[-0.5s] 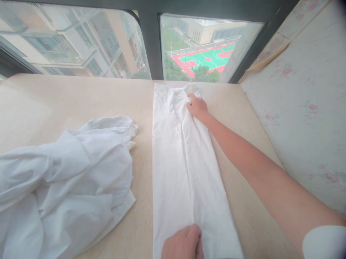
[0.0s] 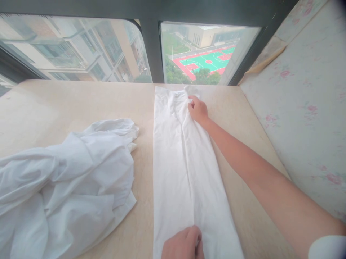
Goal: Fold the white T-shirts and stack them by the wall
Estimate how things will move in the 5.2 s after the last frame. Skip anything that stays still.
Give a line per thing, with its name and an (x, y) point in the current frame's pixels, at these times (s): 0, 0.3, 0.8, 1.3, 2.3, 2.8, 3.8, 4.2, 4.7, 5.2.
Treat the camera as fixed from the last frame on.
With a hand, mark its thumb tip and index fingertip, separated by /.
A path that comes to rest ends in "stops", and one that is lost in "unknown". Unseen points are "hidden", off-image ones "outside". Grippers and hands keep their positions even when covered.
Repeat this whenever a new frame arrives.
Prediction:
plain white folded T-shirt: (187, 171) (186, 173) (187, 168) (189, 171) (190, 171) (191, 173) (190, 170) (190, 170) (190, 173) (191, 181)
right hand: (190, 106)/(187, 100) (191, 120)/(187, 113) (213, 202)/(203, 192) outside/(204, 255) outside/(202, 252) outside/(200, 253) outside/(212, 252) outside/(213, 257) outside outside

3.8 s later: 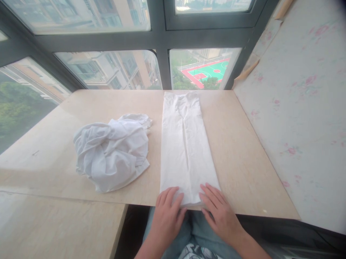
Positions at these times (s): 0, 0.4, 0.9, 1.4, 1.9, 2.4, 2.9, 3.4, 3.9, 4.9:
plain white folded T-shirt: (187, 147) (187, 147) (187, 150) (187, 154) (188, 156) (195, 184) (188, 141) (188, 144) (187, 143) (186, 148)
left hand: (182, 207)/(184, 198) (179, 213)/(186, 203) (171, 212)/(180, 206) (167, 218)/(176, 215) (160, 221)/(168, 217) unknown
right hand: (206, 208)/(198, 196) (206, 214)/(199, 200) (216, 212)/(207, 205) (227, 217)/(216, 214) (235, 219)/(222, 216) (270, 237)/(258, 226) (209, 108)/(207, 108) (201, 114)/(199, 111) (213, 137)/(213, 134) (214, 154)/(214, 148)

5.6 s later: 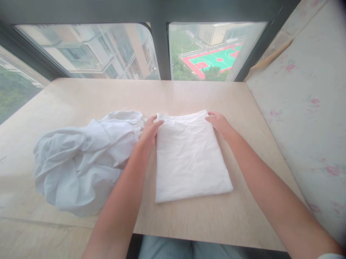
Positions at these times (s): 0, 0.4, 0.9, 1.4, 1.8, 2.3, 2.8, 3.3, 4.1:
plain white folded T-shirt: (189, 156) (190, 156) (188, 157) (188, 157) (188, 157) (189, 154) (200, 130) (235, 110) (238, 106)
right hand: (206, 119)/(205, 115) (205, 126)/(203, 115) (201, 150)/(200, 138) (215, 178)/(213, 164) (234, 187)/(231, 175) (218, 165)/(214, 165) (228, 141)/(225, 140) (266, 131)/(267, 131) (268, 131)/(269, 127)

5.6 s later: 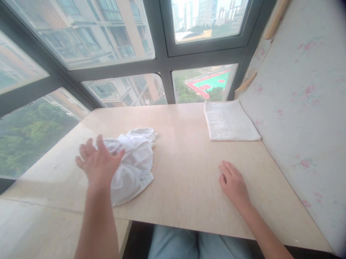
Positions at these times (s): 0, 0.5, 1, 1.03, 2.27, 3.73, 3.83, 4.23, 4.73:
white sleeveless T-shirt with black slogan: (125, 164) (106, 155) (155, 143) (160, 146) (191, 160) hidden (205, 157) (202, 167) (205, 171)
left hand: (123, 146)/(101, 134) (72, 136)/(72, 138) (116, 113)/(129, 109) (127, 116)/(138, 115) (178, 191)/(184, 189) unknown
right hand: (222, 175)/(218, 166) (223, 174)/(219, 166) (223, 174)/(219, 166) (223, 174)/(219, 166) (219, 191)/(208, 188) unknown

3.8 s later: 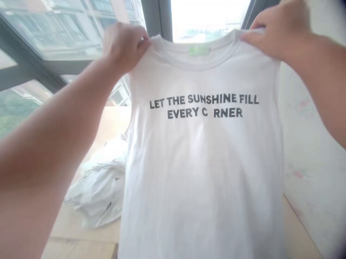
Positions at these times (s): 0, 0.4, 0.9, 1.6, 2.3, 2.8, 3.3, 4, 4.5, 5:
white sleeveless T-shirt with black slogan: (204, 169) (198, 176) (201, 179) (199, 179) (199, 182) stops
left hand: (125, 24)/(131, 48) (165, 116)/(166, 115) (157, 175)/(156, 165) (133, 242)/(125, 235) (128, 255)/outside outside/(125, 240) outside/(122, 256) outside/(117, 258) outside outside

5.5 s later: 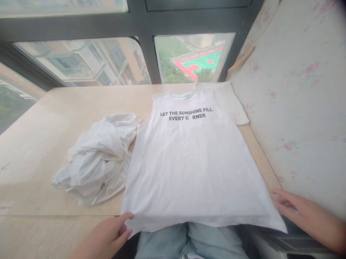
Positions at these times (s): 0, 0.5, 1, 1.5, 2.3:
white sleeveless T-shirt with black slogan: (192, 158) (192, 158) (190, 155) (193, 152) (192, 146)
left hand: (130, 225)/(135, 217) (156, 104)/(151, 98) (154, 91)/(153, 91) (152, 85)/(148, 83) (143, 185)/(140, 175)
right hand: (273, 203)/(268, 197) (218, 99)/(218, 97) (212, 85)/(214, 86) (219, 77)/(222, 76) (214, 155)/(212, 146)

